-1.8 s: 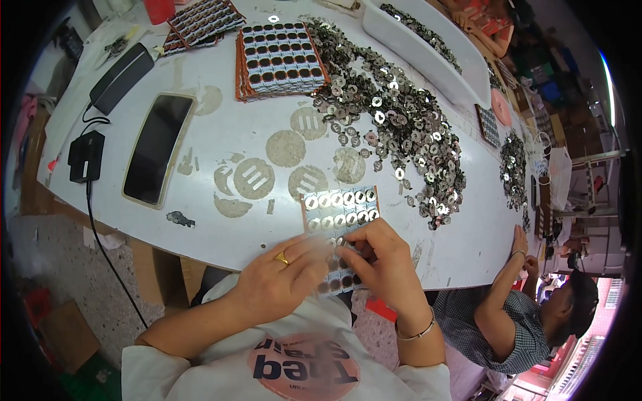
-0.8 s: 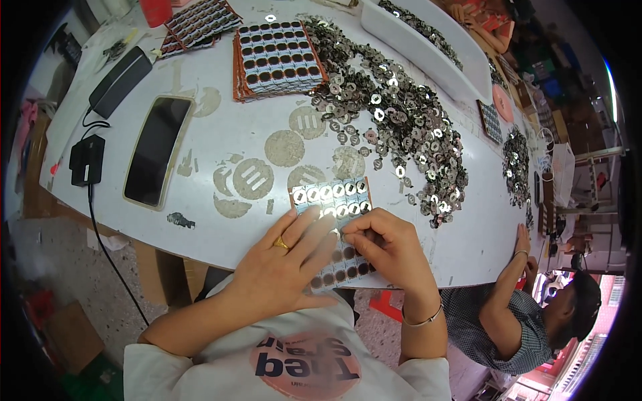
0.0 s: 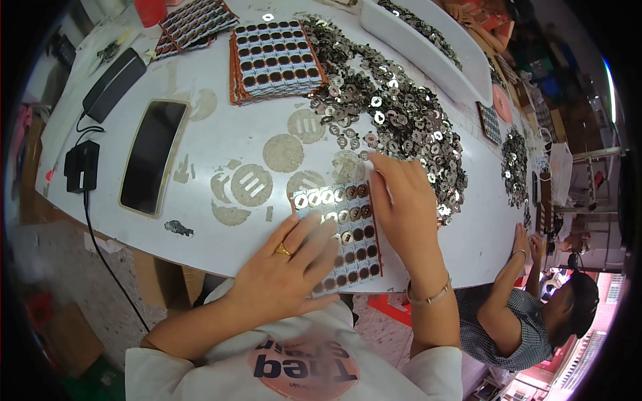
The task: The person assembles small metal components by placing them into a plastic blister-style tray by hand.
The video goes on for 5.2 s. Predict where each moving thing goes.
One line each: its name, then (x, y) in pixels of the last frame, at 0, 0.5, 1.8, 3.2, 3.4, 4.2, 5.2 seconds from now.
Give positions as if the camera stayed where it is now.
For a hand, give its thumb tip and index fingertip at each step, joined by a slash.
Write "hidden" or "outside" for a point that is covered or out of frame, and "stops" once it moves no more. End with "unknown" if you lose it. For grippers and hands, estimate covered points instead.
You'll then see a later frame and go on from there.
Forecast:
light blue blister tray with orange edges: (336, 238) (337, 238) (343, 248) (340, 243) (339, 243) (339, 240) (345, 248)
small silver metal disc: hidden hidden (359, 249) (366, 232) stops
left hand: (330, 295)/(330, 247) (330, 295)/(332, 245) (334, 311)/(337, 258) (329, 302)/(335, 253) (328, 302)/(335, 253) (331, 300)/(337, 248) (338, 248)/(339, 233)
right hand: (377, 177)/(371, 160) (378, 170)/(366, 153) (366, 250)/(367, 244) (378, 239)/(376, 231) (375, 240)/(378, 230) (405, 192)/(400, 171) (362, 227)/(363, 212)

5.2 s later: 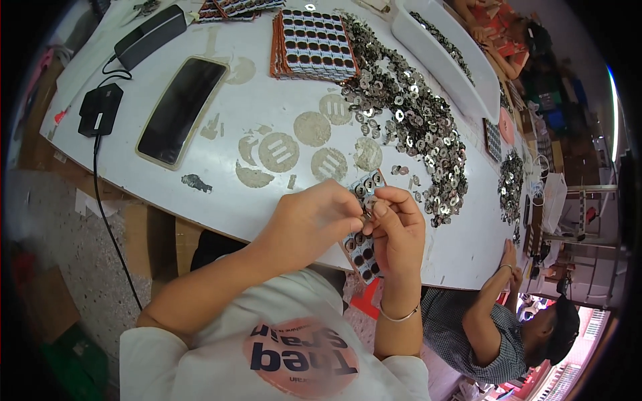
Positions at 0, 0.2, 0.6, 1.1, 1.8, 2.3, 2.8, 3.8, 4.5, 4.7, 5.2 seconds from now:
light blue blister tray with orange edges: (356, 226) (361, 218) (365, 202) (365, 204) (368, 205) (366, 204) (366, 204) (364, 205) (362, 209) (351, 207) (352, 207)
small silver metal disc: (366, 215) (402, 217) (347, 228) (345, 232) (342, 232) hidden hidden hidden hidden hidden hidden
small silver metal disc: hidden hidden hidden hidden hidden (364, 215) (360, 224) (353, 229) hidden hidden hidden
left hand: (352, 223)/(353, 210) (342, 240)/(354, 227) (331, 216)/(353, 209) (331, 205)/(358, 196) (335, 203)/(354, 180) (340, 234)/(347, 192) (341, 249)/(341, 228) (339, 264)/(333, 236) (332, 268)/(337, 241) stops
right hand: (373, 208)/(376, 195) (405, 215)/(406, 202) (362, 230)/(359, 222) (353, 235)/(349, 227) (345, 240)/(350, 227) (367, 227)/(368, 216) (366, 231)/(360, 216) (353, 239)/(364, 225) (381, 215)/(386, 202) (410, 175)/(407, 160) (402, 176)/(404, 161)

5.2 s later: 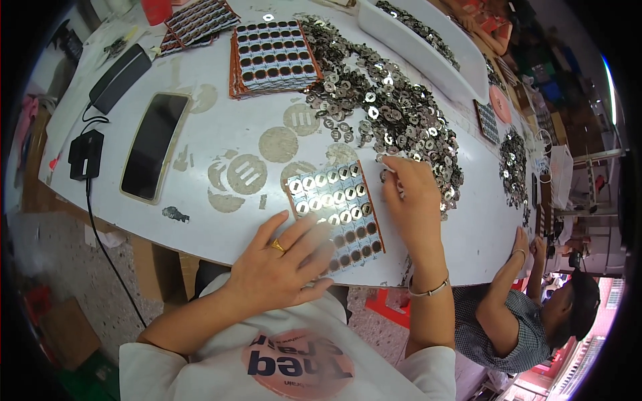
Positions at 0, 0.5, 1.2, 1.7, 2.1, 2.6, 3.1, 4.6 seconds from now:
small silver metal disc: (381, 160) (364, 199) (339, 236) (339, 235) hidden hidden hidden hidden
small silver metal disc: hidden hidden hidden hidden (383, 165) (359, 225) (350, 230) hidden
right hand: (387, 178)/(386, 162) (373, 202)/(372, 187) (344, 244)/(344, 234) (342, 245)/(346, 231) (389, 190)/(386, 174) (368, 228)/(361, 207) (352, 233)/(351, 223) (406, 190)/(401, 164)

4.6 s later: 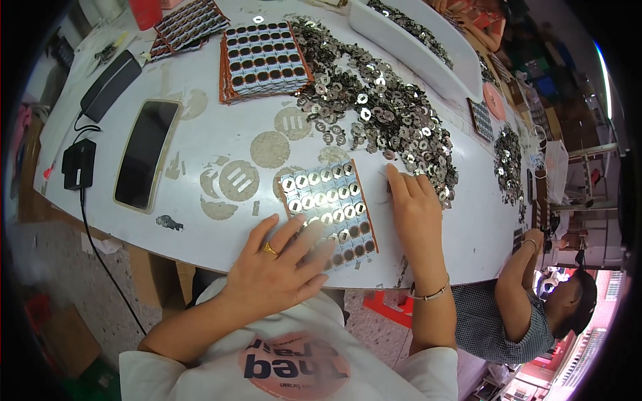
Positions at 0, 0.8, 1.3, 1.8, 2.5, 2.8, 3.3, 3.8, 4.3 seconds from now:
small silver metal disc: (389, 168) (349, 246) (354, 232) stops
small silver metal disc: hidden hidden hidden hidden (395, 191) (397, 215) (359, 234) (365, 232) (365, 232)
left hand: (317, 276)/(325, 249) (340, 255)/(334, 243) (335, 275)/(335, 243) (333, 276)/(333, 245) stops
right hand: (400, 191)/(394, 166) (354, 251)/(347, 237) (359, 233)/(359, 228) (356, 237)/(361, 230) (407, 208)/(401, 186) (391, 218)/(387, 198) (365, 234)/(365, 231) (367, 235)/(368, 230) (408, 174)/(409, 155)

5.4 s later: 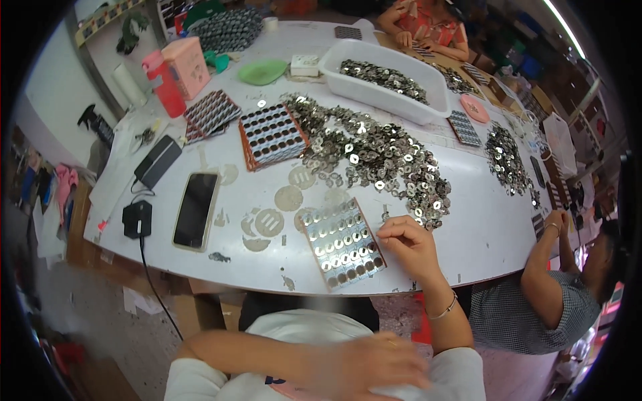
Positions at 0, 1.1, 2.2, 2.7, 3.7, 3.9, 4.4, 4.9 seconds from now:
small silver metal disc: (379, 234) (332, 276) hidden hidden hidden hidden hidden hidden
small silver metal disc: hidden hidden (389, 212) (353, 252) (344, 277) (342, 277) hidden hidden
left hand: (398, 393)/(422, 377) (326, 260)/(331, 242) (338, 271)/(334, 244) (346, 264)/(339, 260) (328, 291)/(327, 285) (330, 292)/(328, 282) (327, 292)/(341, 277) (334, 292)/(344, 275)
right hand: (385, 242)/(380, 233) (341, 282)/(335, 274) (395, 221)/(390, 207) (356, 258)/(355, 244) (348, 279)/(347, 270) (347, 282)/(346, 274) (412, 229)/(406, 216) (410, 221)/(406, 215)

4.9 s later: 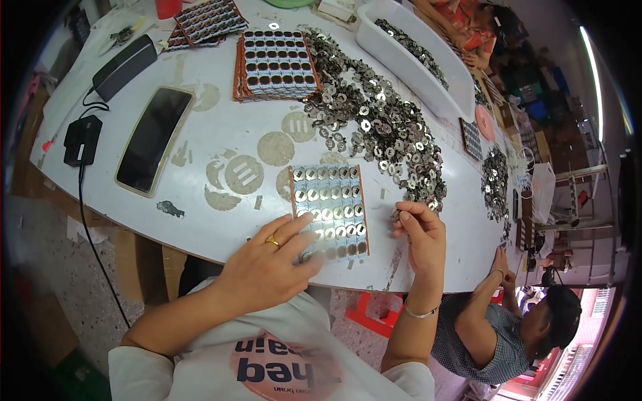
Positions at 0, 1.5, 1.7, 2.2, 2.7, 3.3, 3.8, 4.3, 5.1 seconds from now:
small silver metal disc: (396, 215) (378, 232) (368, 227) (333, 255) (331, 254) hidden hidden hidden hidden
small silver metal disc: hidden hidden hidden hidden hidden hidden hidden (373, 225) (330, 249)
left hand: (301, 274)/(318, 259) (306, 272)/(318, 258) (304, 271)/(314, 258) (305, 272)/(313, 260) (305, 270)/(314, 261) (305, 278)/(330, 258) (307, 272)/(324, 253) (307, 272)/(325, 251) (317, 265)/(321, 257)
right hand: (400, 213)/(398, 206) (389, 236)/(387, 222) (378, 243)/(371, 225) (338, 258)/(334, 248) (334, 260)/(338, 251) (380, 217)/(373, 199) (373, 218)/(367, 197) (372, 229)/(380, 198) (334, 262)/(334, 245)

